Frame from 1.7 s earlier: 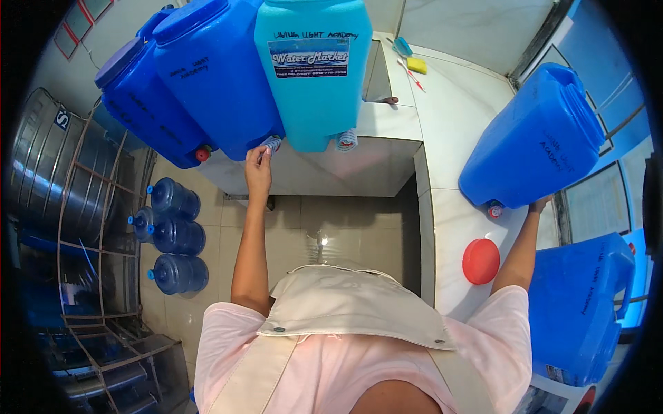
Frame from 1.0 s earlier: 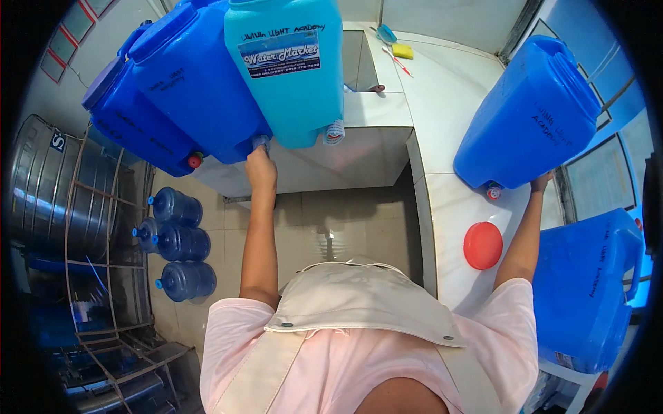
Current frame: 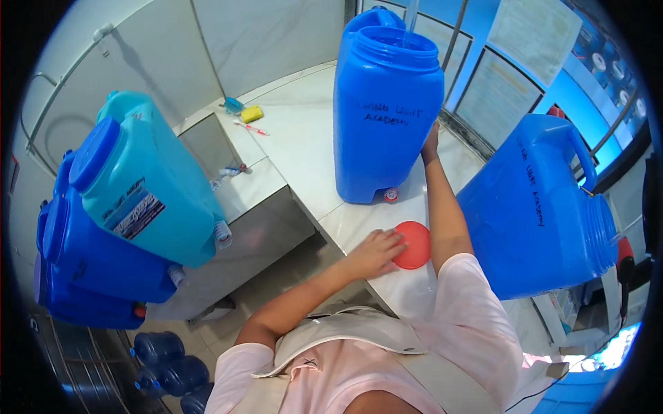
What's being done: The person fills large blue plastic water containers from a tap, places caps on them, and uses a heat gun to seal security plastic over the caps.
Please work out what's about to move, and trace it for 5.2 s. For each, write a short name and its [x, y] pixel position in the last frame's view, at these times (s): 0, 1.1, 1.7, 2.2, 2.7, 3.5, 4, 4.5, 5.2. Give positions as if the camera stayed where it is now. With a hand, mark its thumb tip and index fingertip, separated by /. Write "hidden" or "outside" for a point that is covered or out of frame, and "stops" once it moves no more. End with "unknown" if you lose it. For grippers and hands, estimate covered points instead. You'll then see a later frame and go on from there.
red screw cap: [411, 245] [340, 54] [407, 33] [393, 39] [399, 38] [534, 184] stops
blue water container with handwriting: [385, 112] [385, 112] [385, 112] [385, 112] [385, 112] [383, 123] [401, 185] [377, 171] [443, 224]
left hand: [395, 266]/[404, 245] [342, 58]/[336, 40] [432, 50]/[426, 47] [366, 16]/[353, 16] [375, 26]/[385, 19] [354, 75]/[369, 80] [346, 131]/[360, 135] [353, 188]/[364, 184] [451, 355]/[458, 329]
right hand: [422, 121]/[426, 120] [473, 81]/[465, 80] [444, 38]/[429, 37] [443, 32]/[430, 47] [434, 44]/[431, 40] [431, 167]/[420, 160] [468, 251]/[453, 233] [555, 300]/[555, 296] [591, 289]/[593, 285]

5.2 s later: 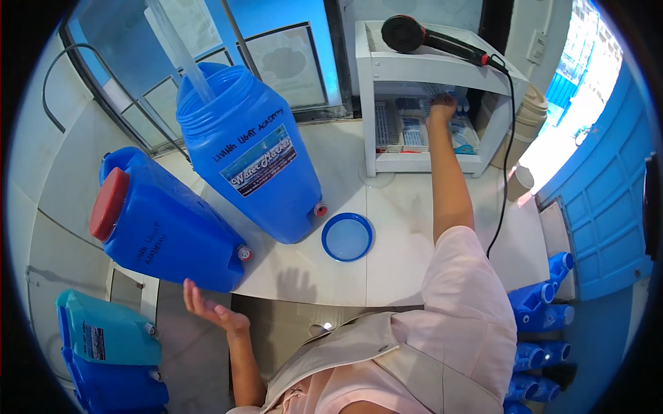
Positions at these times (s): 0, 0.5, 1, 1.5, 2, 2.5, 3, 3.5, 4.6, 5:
printed plastic cap seal band: [439, 93] [311, 226] [126, 272] [117, 206] [119, 204] [122, 203] [116, 211] [114, 210] [109, 219] [120, 205]
red and black heat gun: [427, 39] [427, 39] [427, 39] [427, 39] [427, 39] [427, 39] [427, 39] [422, 34] [549, 175] [263, 304]
left hand: [216, 306]/[193, 286] [291, 243]/[301, 231] [116, 286]/[109, 260] [89, 210]/[91, 188] [93, 211]/[97, 191] [91, 207]/[95, 190] [108, 177]/[118, 154] [113, 177]/[122, 154] [105, 180]/[121, 147] [111, 185]/[132, 146]
right hand: [436, 94]/[435, 90] [335, 255]/[326, 252] [162, 254]/[129, 240] [123, 163]/[117, 152] [114, 165]/[117, 152] [124, 158]/[132, 159] [95, 158]/[112, 149] [429, 36]/[433, 25] [528, 253]/[512, 211] [243, 376]/[242, 345]

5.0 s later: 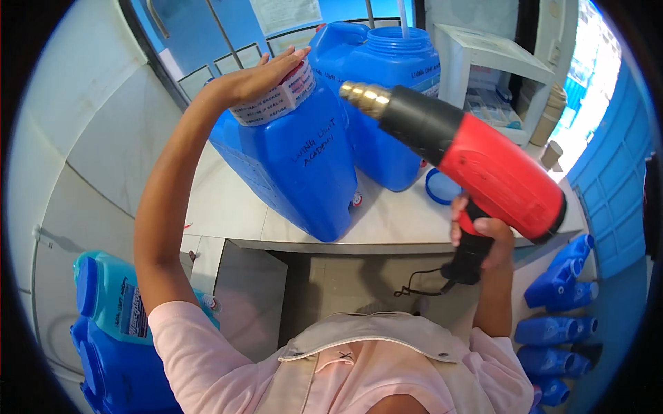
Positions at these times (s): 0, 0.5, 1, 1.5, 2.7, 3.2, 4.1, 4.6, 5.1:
red and black heat gun: [477, 166] [447, 155] [449, 151] [401, 210] [354, 2] [282, 1] [420, 2] [344, 219] [560, 204]
left hand: [303, 61]/[301, 52] [301, 62]/[303, 49] [296, 52]/[302, 51] [294, 40]/[304, 49] [212, 104]/[219, 91] [227, 125]/[235, 109] [205, 130]/[231, 113] [168, 162]/[190, 131] [200, 107]/[220, 80]
right hand: [484, 222]/[460, 209] [446, 206]/[429, 198] [449, 209]/[432, 195] [369, 268]/[380, 241] [362, 19]/[379, 36] [291, 10]/[325, 25] [461, 33]/[460, 56] [358, 282]/[385, 243] [543, 259]/[545, 227]

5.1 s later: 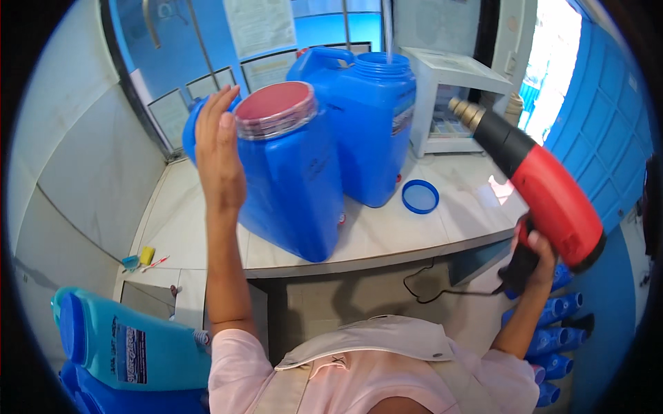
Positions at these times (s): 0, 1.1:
red and black heat gun: [539, 191] [452, 64]
left hand: [224, 112]/[237, 88] [246, 104]/[221, 104]
right hand: [533, 235]/[528, 212] [470, 101]/[468, 100]

